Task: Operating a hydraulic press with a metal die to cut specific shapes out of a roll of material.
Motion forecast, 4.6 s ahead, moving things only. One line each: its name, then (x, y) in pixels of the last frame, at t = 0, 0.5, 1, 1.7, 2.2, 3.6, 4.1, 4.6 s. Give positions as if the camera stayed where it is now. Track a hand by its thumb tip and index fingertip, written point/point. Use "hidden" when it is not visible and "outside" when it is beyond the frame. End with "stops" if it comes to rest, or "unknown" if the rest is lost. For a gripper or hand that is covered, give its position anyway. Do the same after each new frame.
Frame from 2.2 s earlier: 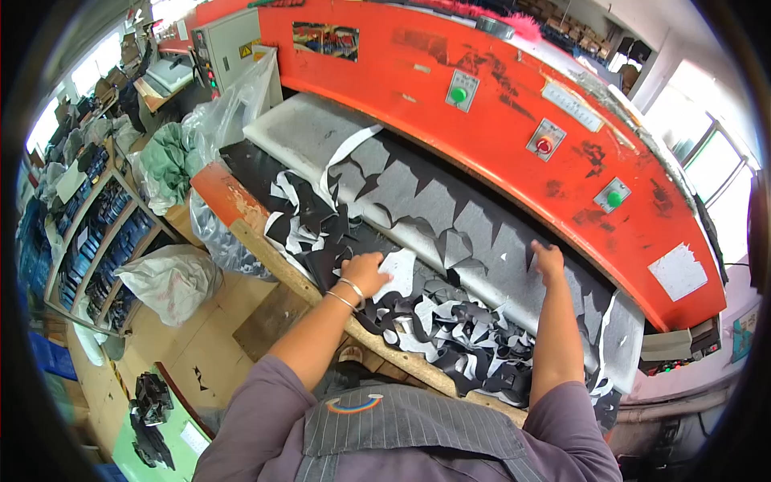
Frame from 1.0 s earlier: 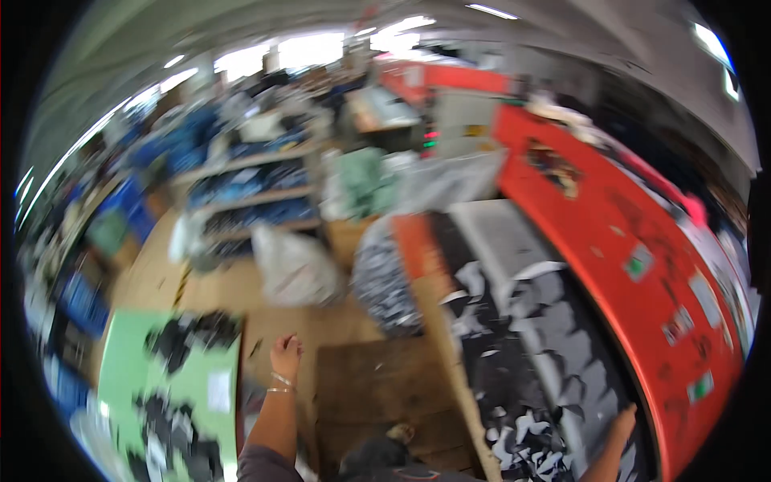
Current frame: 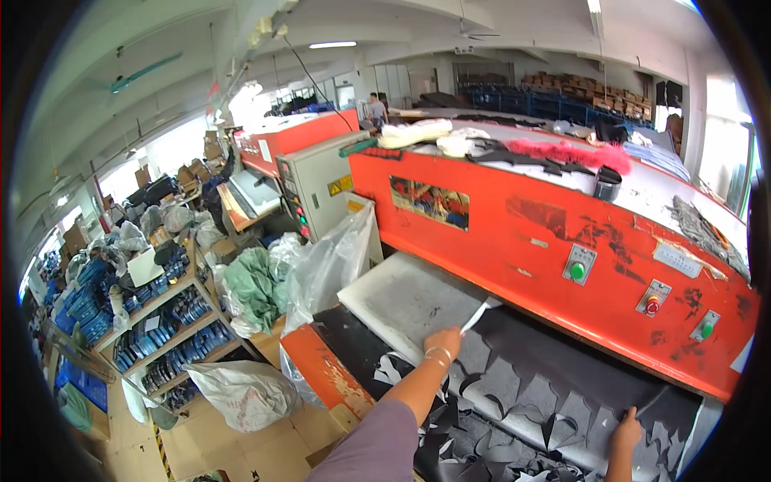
metal cutting die: hidden hidden hidden hidden (595, 481) (533, 422) (541, 415) (550, 410)
black leather-like sheet: (560, 368) (561, 379) (576, 379) (568, 371) stops
left hand: (462, 333)/(454, 336) (442, 355)/(432, 355) (542, 399)/(537, 374) (474, 446)/(476, 426) (502, 407)/(487, 408) (314, 377)/(316, 388) (181, 363)/(200, 337) (164, 347)/(183, 340)
right hand: (627, 416)/(630, 415) (606, 449)/(613, 441) (657, 446)/(670, 433) unknown

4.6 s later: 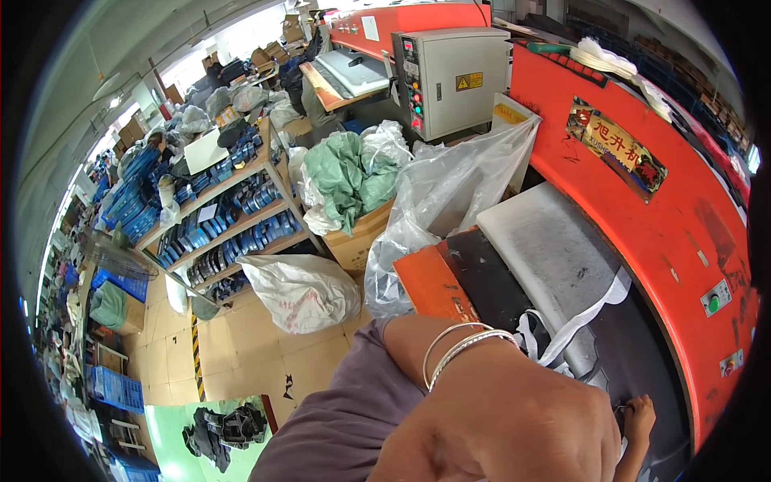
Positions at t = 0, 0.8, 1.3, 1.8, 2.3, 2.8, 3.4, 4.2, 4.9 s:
metal cutting die: (620, 417) (618, 378) (614, 351) (599, 315) (605, 315) (604, 318) (604, 314) (603, 310) hidden
right hand: (627, 411)/(630, 408) (628, 410)/(631, 408) (627, 357)/(624, 367) (612, 326)/(609, 336) (585, 345)/(619, 338) (581, 352)/(615, 346) (584, 353)/(616, 336) (585, 341)/(619, 328) unknown

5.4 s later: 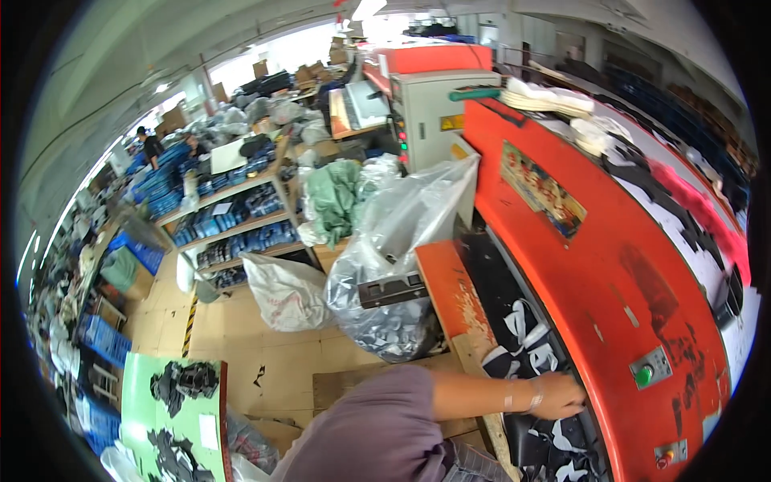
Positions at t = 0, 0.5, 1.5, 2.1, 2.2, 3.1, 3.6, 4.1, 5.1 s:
metal cutting die: hidden hidden (473, 356) (562, 375) (560, 372) (563, 367) (558, 369) (565, 369) (559, 373)
left hand: (574, 411)/(561, 406) (524, 425)/(520, 419) (462, 343)/(477, 348) (490, 296)/(494, 268) (508, 333)/(525, 309) (516, 369)/(538, 351) (520, 371)/(541, 355) (522, 363)/(544, 348) (521, 371)/(541, 355)

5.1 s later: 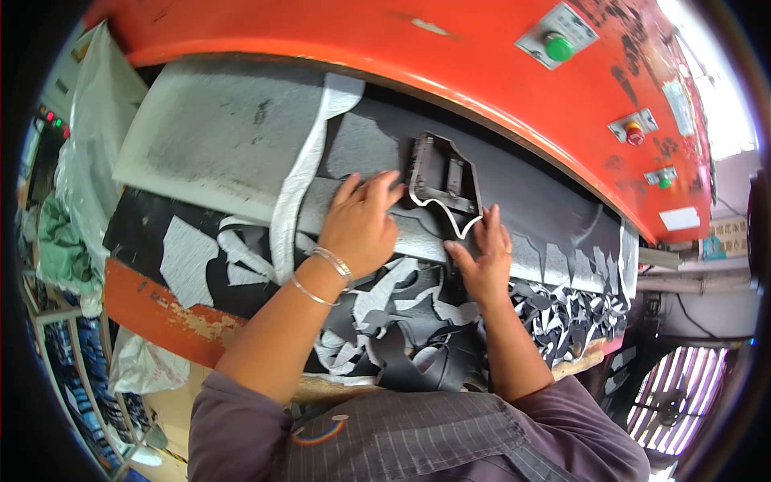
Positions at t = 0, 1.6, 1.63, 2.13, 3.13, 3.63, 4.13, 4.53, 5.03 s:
metal cutting die: (445, 182) (452, 224) (452, 224) (446, 171) (491, 186) (501, 171) (511, 198) hidden hidden
black leather-like sheet: (518, 199) (513, 246) (513, 234) (531, 182) (531, 182) (531, 182) (553, 219) (538, 279) (538, 279)
sliding press table with white cutting board: (416, 268) (412, 259) (411, 257) (396, 243) (396, 243) (396, 243) (452, 268) (542, 351) (461, 286)
left hand: (386, 218)/(391, 175) (396, 389)/(377, 390) (396, 393)/(376, 392) (380, 268)/(376, 242) (431, 233)/(430, 174) (439, 218)/(451, 158) (461, 214)/(455, 161) (604, 217)/(579, 230) (464, 388)/(452, 391)
right hand: (447, 247)/(499, 207) (436, 406)/(449, 390) (439, 406)/(451, 387) (432, 217)/(450, 172) (472, 231)/(521, 181) (473, 221)/(531, 185) (565, 220)/(601, 202) (699, 259)/(700, 263) (467, 397)/(474, 377)

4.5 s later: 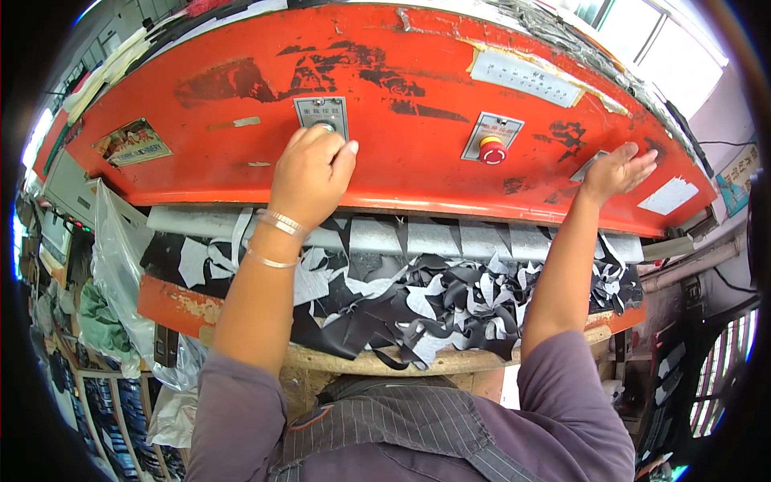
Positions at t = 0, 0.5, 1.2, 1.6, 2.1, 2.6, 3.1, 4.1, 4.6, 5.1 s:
metal cutting die: hidden hidden (386, 184) (357, 238) (441, 182) (439, 180) (441, 187) (459, 197) (468, 203) (449, 223)
black leather-like sheet: (410, 229) (410, 229) (410, 229) (410, 229) (410, 229) (410, 229) (477, 184) (406, 188) stops
sliding press table with white cutting board: (392, 275) (397, 280) (406, 281) (406, 281) (406, 281) (406, 281) (415, 281) (395, 283) (410, 283) (410, 283)
left hand: (354, 146)/(339, 161) (387, 357)/(378, 361) (377, 278)/(380, 264) (362, 260)/(351, 223) (371, 252)/(359, 203) (413, 229)/(397, 185) (411, 225)/(388, 181) (431, 389)/(408, 374) (470, 357)/(454, 332) (405, 242)/(396, 183)
right hand: (634, 147)/(656, 158) (411, 381)/(409, 355) (388, 215)/(398, 182) (369, 279)/(363, 245) (440, 210)/(446, 179) (443, 224)/(477, 188) (456, 215)/(494, 177) (439, 391)/(445, 374) (482, 249)/(480, 217) (451, 261)/(457, 229)

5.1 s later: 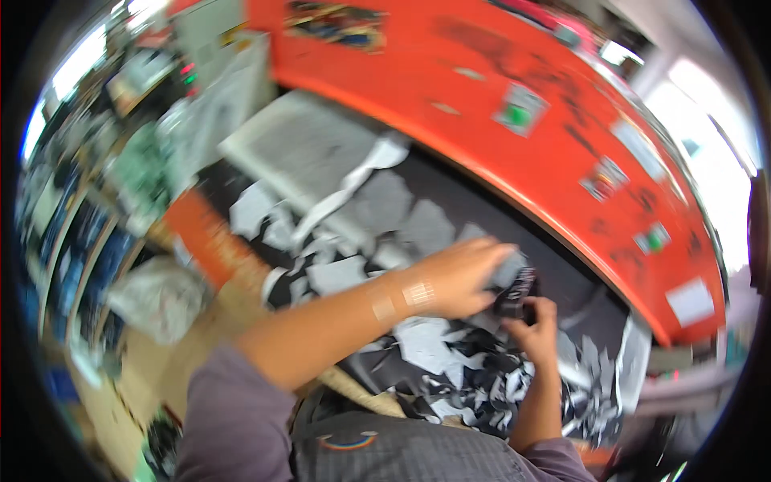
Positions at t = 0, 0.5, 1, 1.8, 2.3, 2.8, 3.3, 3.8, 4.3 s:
metal cutting die: (518, 295) (520, 308) (548, 279) (548, 279) (550, 286) (558, 291) (559, 287) (560, 283) (561, 279)
black leather-like sheet: (506, 235) (506, 235) (506, 235) (580, 297) (581, 293) (580, 306) (522, 319) stops
sliding press table with white cutting board: (440, 319) (440, 319) (440, 319) (440, 319) (440, 319) (477, 333) (517, 355) (487, 341) (512, 341)
white-backed cut piece: hidden (450, 345) (456, 388) stops
left hand: (491, 305)/(511, 251) (419, 355)/(420, 329) (519, 307)/(522, 267) (521, 305)/(529, 268) (520, 312)/(526, 275) (525, 298)/(522, 266) (498, 277)/(484, 283) (455, 417)/(472, 407) (520, 330)/(521, 311)
right hand: (502, 327)/(521, 303) (500, 333)/(518, 311) (564, 307)/(588, 291) (613, 338)/(622, 338) (540, 324)/(569, 304) (559, 321)/(591, 303) (627, 340)/(642, 337) (471, 421)/(479, 413) (541, 300)/(562, 277)

